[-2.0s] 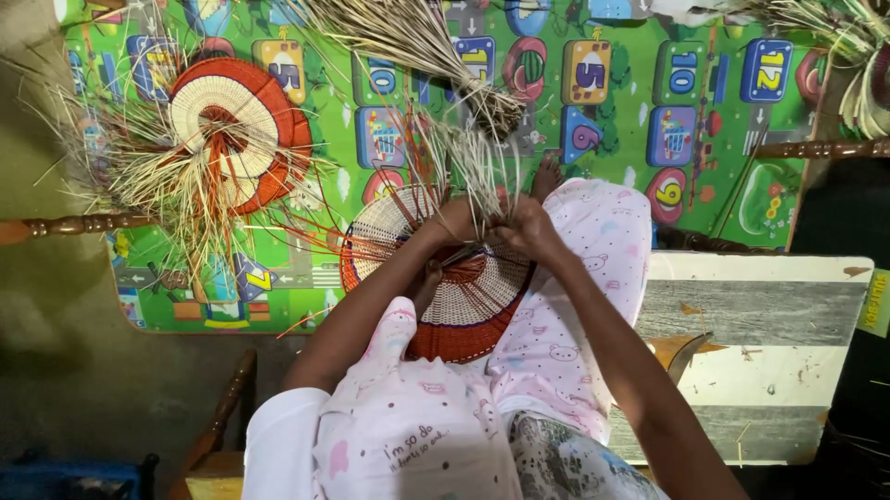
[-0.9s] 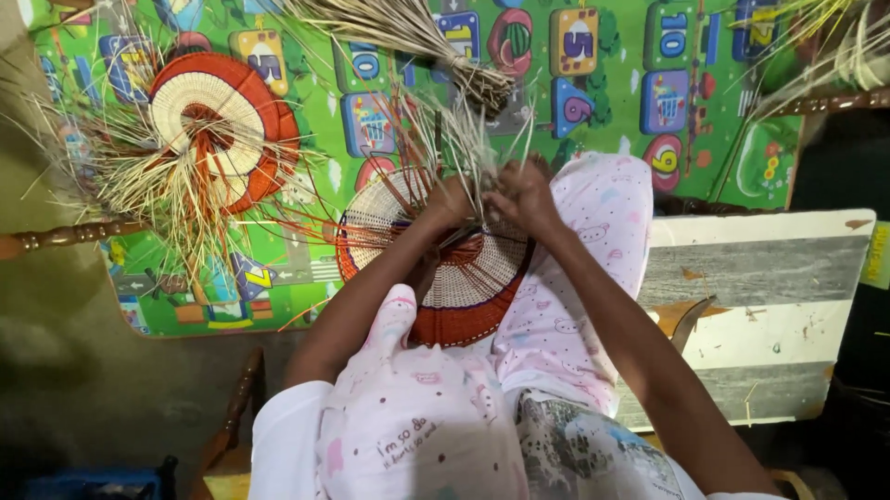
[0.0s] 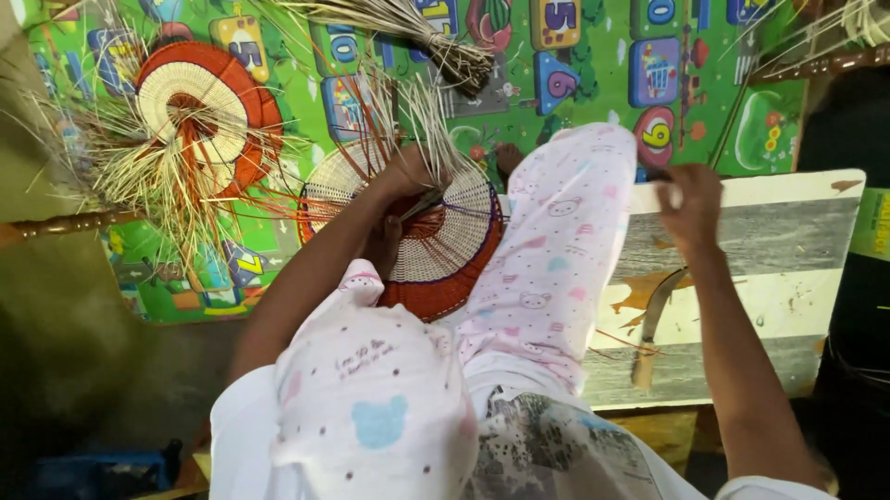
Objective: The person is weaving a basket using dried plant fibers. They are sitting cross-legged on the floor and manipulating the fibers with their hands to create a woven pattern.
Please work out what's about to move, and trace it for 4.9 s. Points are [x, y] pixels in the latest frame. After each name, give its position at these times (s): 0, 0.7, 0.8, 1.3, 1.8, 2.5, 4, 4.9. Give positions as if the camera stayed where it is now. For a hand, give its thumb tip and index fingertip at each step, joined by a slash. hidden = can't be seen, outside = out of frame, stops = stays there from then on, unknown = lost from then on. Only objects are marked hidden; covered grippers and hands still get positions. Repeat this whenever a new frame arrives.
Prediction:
bunch of pale weaving fibers: [432, 135] [454, 126] [448, 119] [430, 105] [445, 99] [449, 110] [442, 117] [439, 109]
left hand: [454, 178]/[447, 172] [477, 194]/[474, 191] [470, 196]/[460, 198] [450, 159]/[442, 165] [465, 168]/[456, 163] [461, 167]/[458, 165] [464, 174]/[461, 168] [467, 166]/[461, 155]
right hand: [657, 182]/[663, 171] [485, 173]/[484, 157] [484, 181]/[484, 164] [469, 172]/[470, 160] [463, 140]/[468, 131] [468, 136]/[484, 135] [461, 163]/[464, 155] [463, 145]/[472, 141]

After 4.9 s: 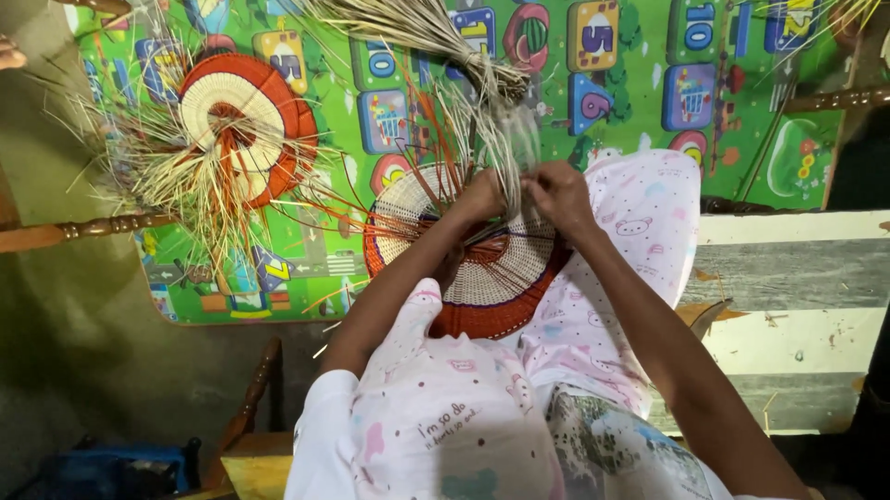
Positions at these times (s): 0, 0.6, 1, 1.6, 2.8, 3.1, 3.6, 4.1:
left hand: [530, 211]/[523, 198] [521, 205]/[512, 204] [537, 204]/[531, 197] [541, 202]/[529, 199] [517, 197]/[512, 201] [534, 208]/[532, 188] stops
right hand: [522, 186]/[530, 184] [524, 187]/[529, 183] [532, 211]/[540, 205] [538, 200]/[546, 195] [529, 212]/[537, 207] [528, 185]/[534, 184] [529, 179]/[533, 177] [532, 176]/[538, 174]

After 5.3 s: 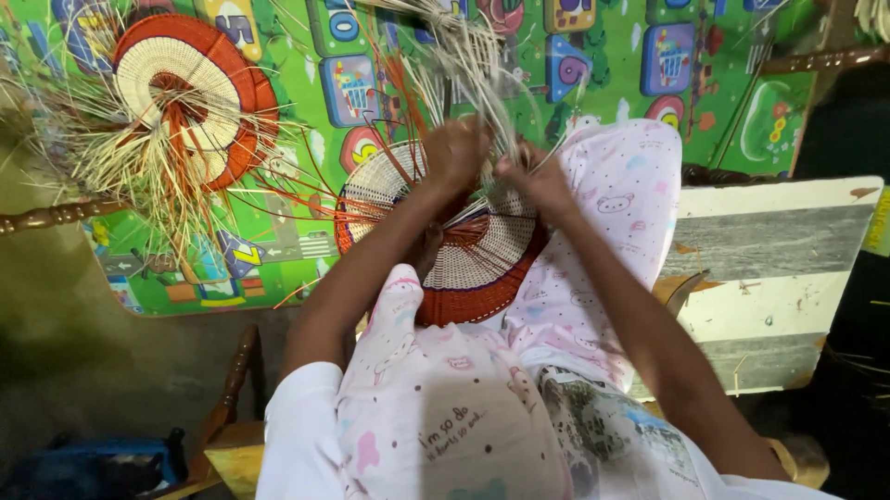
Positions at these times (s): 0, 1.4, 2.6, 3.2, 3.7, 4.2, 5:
bunch of pale weaving fibers: [494, 118] [504, 194] [514, 204] [511, 201] [515, 202] [513, 194] [508, 204]
single long pale fiber strand: hidden hidden [571, 102] [544, 139] [613, 67] [584, 79] [542, 97]
left hand: [491, 131]/[477, 144] [513, 182]/[519, 171] [526, 162]/[521, 164] [527, 167]/[521, 167] [530, 160]/[524, 165] [518, 168]/[508, 167] [528, 151]/[521, 150]
right hand: [495, 170]/[501, 170] [526, 168]/[522, 159] [668, 76]/[641, 67] [562, 122]/[549, 130] [714, 152]/[723, 141] [526, 180]/[515, 169] [566, 173]/[561, 162]

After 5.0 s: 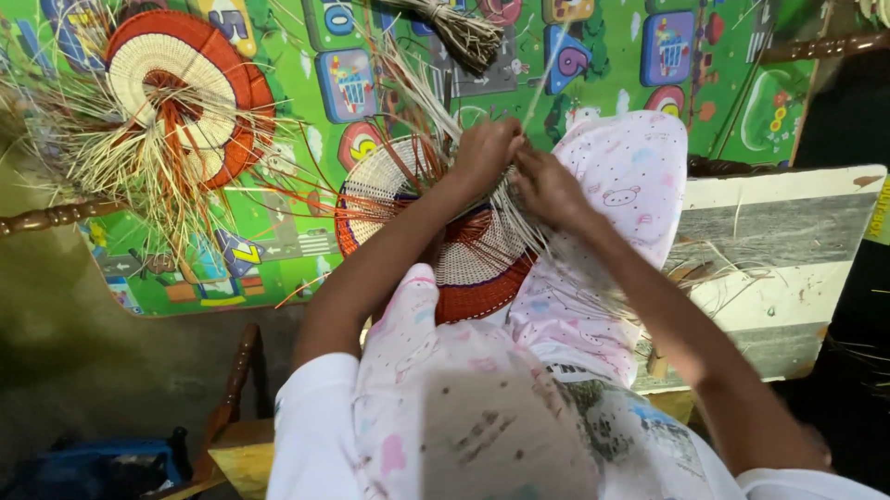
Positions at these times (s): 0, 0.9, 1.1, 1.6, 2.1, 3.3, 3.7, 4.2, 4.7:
bunch of pale weaving fibers: [506, 199] [510, 200] [510, 196] [494, 177] [481, 159] [471, 156] [487, 157] stops
single long pale fiber strand: [540, 90] [538, 97] [513, 163] [458, 206] [452, 227] [466, 217] [462, 226] [426, 238] [443, 230]
left hand: [526, 145]/[519, 144] [519, 154]/[509, 154] [516, 166]/[511, 163] [424, 237]/[417, 242] [330, 129]/[338, 116] [452, 230]/[451, 226] [456, 233]/[445, 231] [381, 261]/[370, 262] [397, 289]/[394, 286]
right hand: [564, 166]/[559, 156] [523, 179]/[508, 171] [522, 180]/[513, 166] [502, 168]/[500, 162] [472, 185]/[463, 184] [470, 187]/[477, 184] [464, 217]/[472, 206] [476, 239]/[470, 225] [472, 229]/[467, 223]

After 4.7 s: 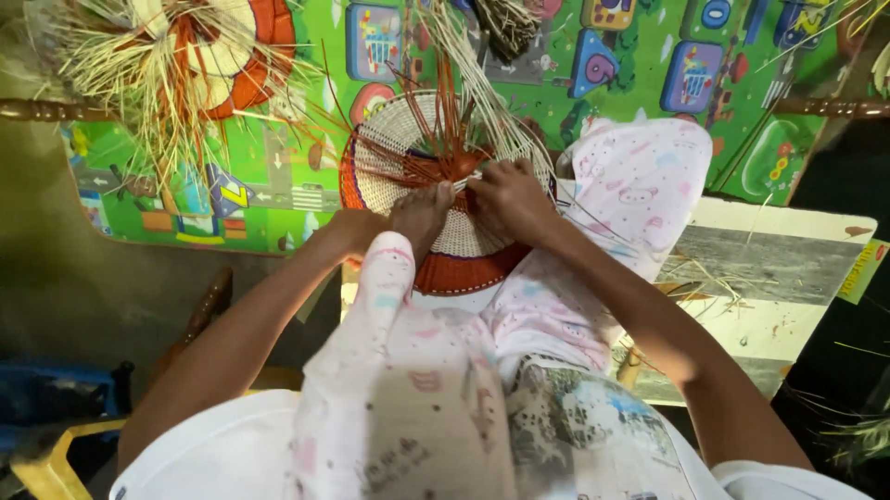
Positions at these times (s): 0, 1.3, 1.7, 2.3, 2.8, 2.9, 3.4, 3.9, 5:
bunch of pale weaving fibers: [503, 132] hidden [537, 132] [506, 97] [508, 110] [510, 111] [501, 95] [508, 108] [497, 102]
single long pale fiber strand: [452, 186] [398, 203] hidden hidden hidden hidden hidden hidden hidden
right hand: [480, 192]/[476, 184] [545, 134]/[542, 130] unknown

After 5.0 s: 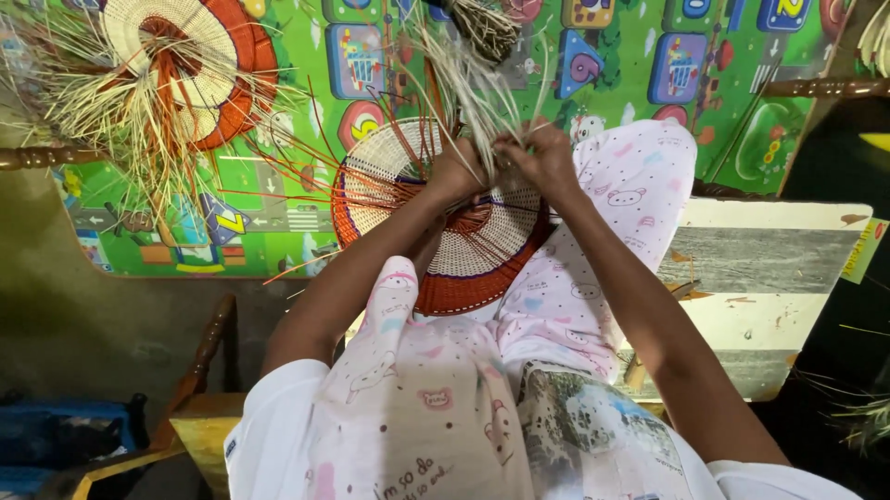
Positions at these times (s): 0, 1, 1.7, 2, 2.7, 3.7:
right hand: [498, 157]/[506, 149] [507, 153]/[517, 150] [510, 169]/[514, 162] [507, 146]/[515, 143] [513, 149]/[521, 143] [522, 172]/[525, 164]

